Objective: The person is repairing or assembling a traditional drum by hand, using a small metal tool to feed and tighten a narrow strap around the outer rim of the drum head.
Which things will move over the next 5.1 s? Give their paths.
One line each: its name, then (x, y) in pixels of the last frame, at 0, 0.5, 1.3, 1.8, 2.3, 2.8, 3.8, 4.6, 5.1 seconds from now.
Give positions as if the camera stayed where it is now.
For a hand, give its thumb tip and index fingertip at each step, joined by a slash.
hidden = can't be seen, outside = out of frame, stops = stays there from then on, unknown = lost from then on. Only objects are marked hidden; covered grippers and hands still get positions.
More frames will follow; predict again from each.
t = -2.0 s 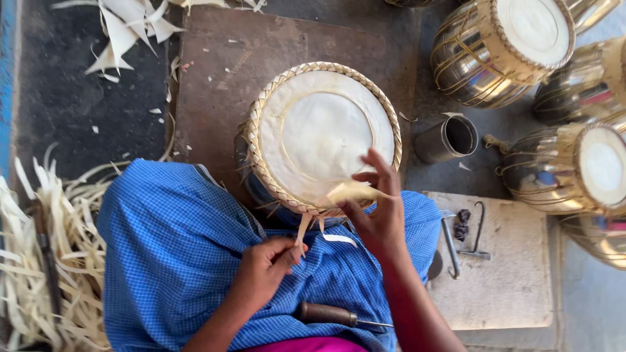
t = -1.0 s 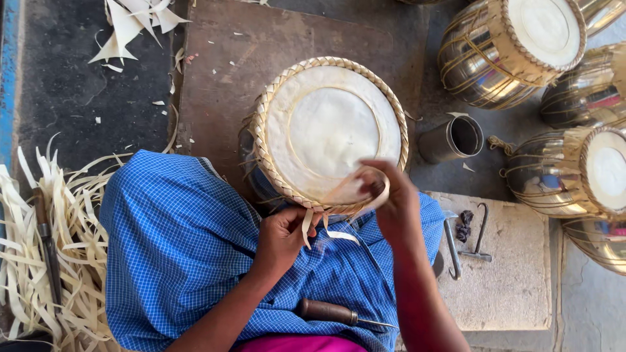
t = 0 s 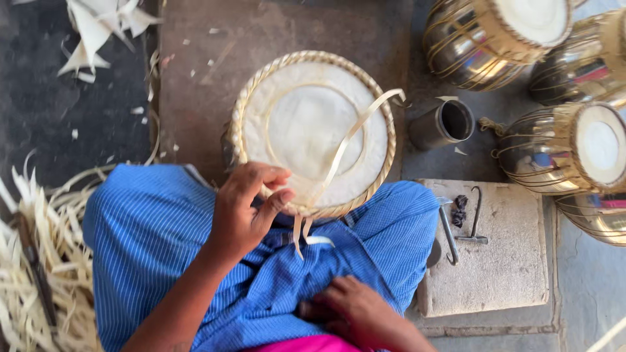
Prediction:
wooden-handled awl: (318, 312) (499, 185) (538, 129) (413, 150) (369, 149) (318, 155) (327, 154) stops
narrow rawhide strap: (317, 240) (317, 240) (317, 240) hidden hidden hidden (307, 253) hidden hidden
left hand: (293, 192)/(284, 175) (296, 190)/(292, 178) (301, 188)/(302, 175) (316, 198)/(313, 179) (317, 195)/(314, 178) (310, 191)/(309, 174) (302, 229)/(307, 231) (298, 224)/(301, 216) (307, 222)/(306, 219)
right hand: (328, 318)/(319, 295) (466, 191)/(500, 169) (565, 119)/(564, 112) (479, 127)/(456, 120) (432, 123)/(408, 127) (335, 148)/(326, 169) (322, 253)/(317, 258) (333, 229)/(334, 225) (320, 230)/(320, 216)

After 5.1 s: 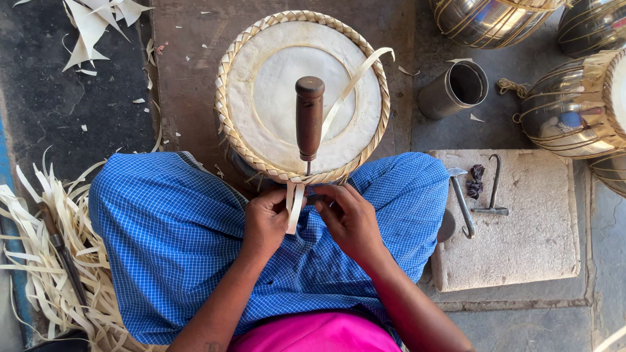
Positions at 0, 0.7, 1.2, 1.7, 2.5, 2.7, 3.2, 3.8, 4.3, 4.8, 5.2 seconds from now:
wooden-handled awl: (309, 124) (309, 124) (327, 134) (481, 12) (327, 259) (327, 259) (327, 259) (327, 259) (339, 262) (426, 159) (367, 162)
narrow rawhide strap: hidden hidden hidden hidden (347, 157) (339, 159) (346, 195) (363, 172) (378, 154) stops
left hand: (305, 198)/(305, 196) (301, 199)/(305, 192) (304, 189)/(276, 180) (313, 190)/(303, 176) (302, 181)/(302, 160) (311, 192)/(303, 163) (308, 187)/(305, 176) (304, 220)/(308, 181) (292, 170)/(289, 161) (322, 193)/(317, 172) (322, 192)/(317, 175)
right hand: (317, 206)/(317, 192) (327, 187)/(335, 187) (327, 95)/(318, 71) (509, 21)/(437, 47) (361, 152)/(371, 141) (351, 171)/(350, 142) (320, 183)/(323, 171) (421, 108)/(418, 126) (348, 272)/(331, 248) (465, 173)/(493, 145) (405, 207)/(409, 166)

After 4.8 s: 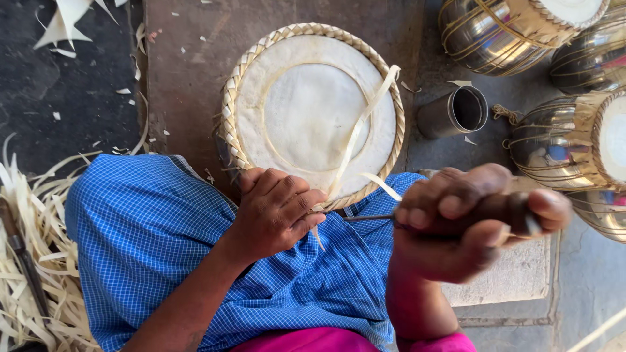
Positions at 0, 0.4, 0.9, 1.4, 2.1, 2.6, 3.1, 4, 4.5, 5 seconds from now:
wooden-handled awl: (460, 216) (405, 220) (416, 269) (368, 271) (337, 247) (355, 282) (353, 274) (353, 274) (340, 256) (337, 260)
narrow rawhide strap: (360, 125) (360, 125) (360, 125) (360, 125) (371, 117) (356, 237) (374, 199) (359, 190) (337, 139) (340, 149)
left hand: (326, 217)/(324, 196) (326, 216)/(323, 199) (327, 220)/(319, 207) (329, 219)/(322, 207) (355, 147)/(338, 143) (351, 233)/(350, 221) (333, 204)/(328, 189) (357, 246)/(351, 241) (319, 192)/(308, 191) (327, 197)/(321, 191)
right hand: (500, 236)/(526, 206) (436, 267)/(448, 228) (422, 295)/(399, 246) (365, 290)/(373, 246) (329, 263)/(339, 224) (353, 239)/(340, 249) (376, 254)/(368, 243) (360, 240)/(369, 213) (331, 257)/(325, 230) (331, 256)/(322, 231)

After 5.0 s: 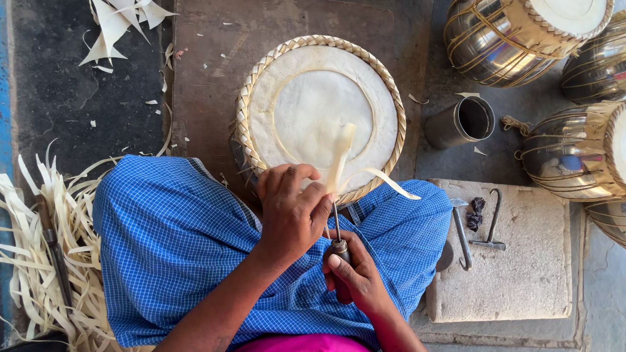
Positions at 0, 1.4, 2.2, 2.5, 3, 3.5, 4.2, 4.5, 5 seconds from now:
wooden-handled awl: (340, 260) (380, 330) (380, 330) (384, 341) (492, 233) (413, 149) (401, 219) (427, 276) (389, 266)
narrow rawhide strap: (342, 152) (352, 249) (342, 225) (340, 234) stops
left hand: (329, 196)/(324, 190) (327, 214)/(329, 190) (328, 213)/(326, 204) (331, 215)/(328, 201) (336, 212)/(330, 197) (339, 216)/(334, 203) stops
right hand: (334, 256)/(327, 234) (400, 231)/(375, 225) (340, 228)/(343, 229) (388, 338)/(389, 324) (541, 245)/(561, 193) (483, 157)/(471, 114) (422, 238)/(443, 228) (435, 299)/(422, 253) (386, 283)/(388, 244)

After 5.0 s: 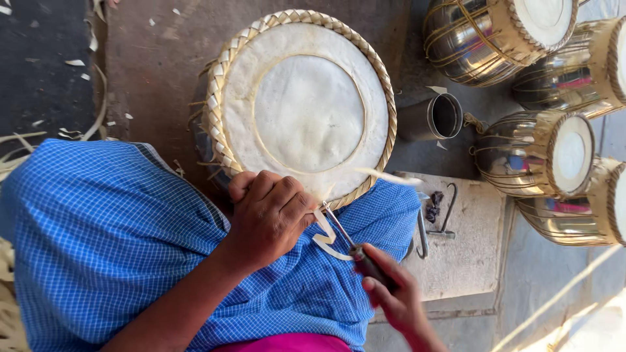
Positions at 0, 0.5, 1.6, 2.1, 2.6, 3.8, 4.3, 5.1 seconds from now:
wooden-handled awl: (368, 266) (321, 256) (336, 266) (336, 266) (323, 253) (319, 254) (313, 249) (344, 313)
narrow rawhide strap: (385, 176) (385, 176) (355, 226) (338, 206) (333, 193) (344, 205) (348, 202) (353, 202)
left hand: (318, 217)/(314, 204) (333, 180)/(325, 153) (336, 227)/(327, 214) (324, 204)/(311, 206) (308, 190)/(302, 186) (318, 198)/(308, 193) (315, 198)/(307, 192) (316, 204)/(308, 195)
right hand: (363, 282)/(366, 243) (334, 263)/(323, 231) (347, 244)/(337, 238) (336, 246)/(348, 212) (322, 252)/(313, 221) (316, 254)/(306, 228) (313, 255)/(302, 226) (331, 290)/(328, 273)

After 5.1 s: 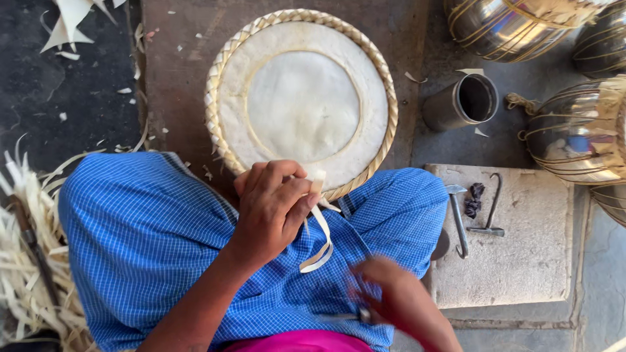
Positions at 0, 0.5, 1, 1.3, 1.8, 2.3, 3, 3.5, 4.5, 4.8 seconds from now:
drum with braided rim and metal body: (301, 107) (301, 107) (301, 107) (295, 104) (295, 97) (295, 78) (292, 68) (289, 66) (292, 76) (297, 103)
wooden-handled awl: (366, 315) (386, 331) (408, 308) (417, 299) (427, 288) (372, 193) (365, 161) (354, 151) (328, 149) (332, 198)
narrow rawhide strap: (319, 183) (353, 232) (334, 193) (385, 51) stops
left hand: (319, 197)/(311, 189) (314, 195)/(313, 181) (310, 207)/(315, 197) (302, 210)/(307, 200) (301, 181)/(305, 178) (328, 47)/(299, 66) (333, 49)/(305, 65) (325, 44)/(306, 52) (326, 74)/(313, 76) (330, 149)/(324, 139)
right hand: (349, 290)/(347, 272) (439, 244)/(425, 267) (333, 222)/(332, 232) (391, 228)/(388, 220) (408, 281)/(414, 267) (372, 211)/(381, 174) (354, 180)/(372, 142) (346, 167)/(361, 131) (313, 180)/(334, 133) (350, 195)/(352, 179)

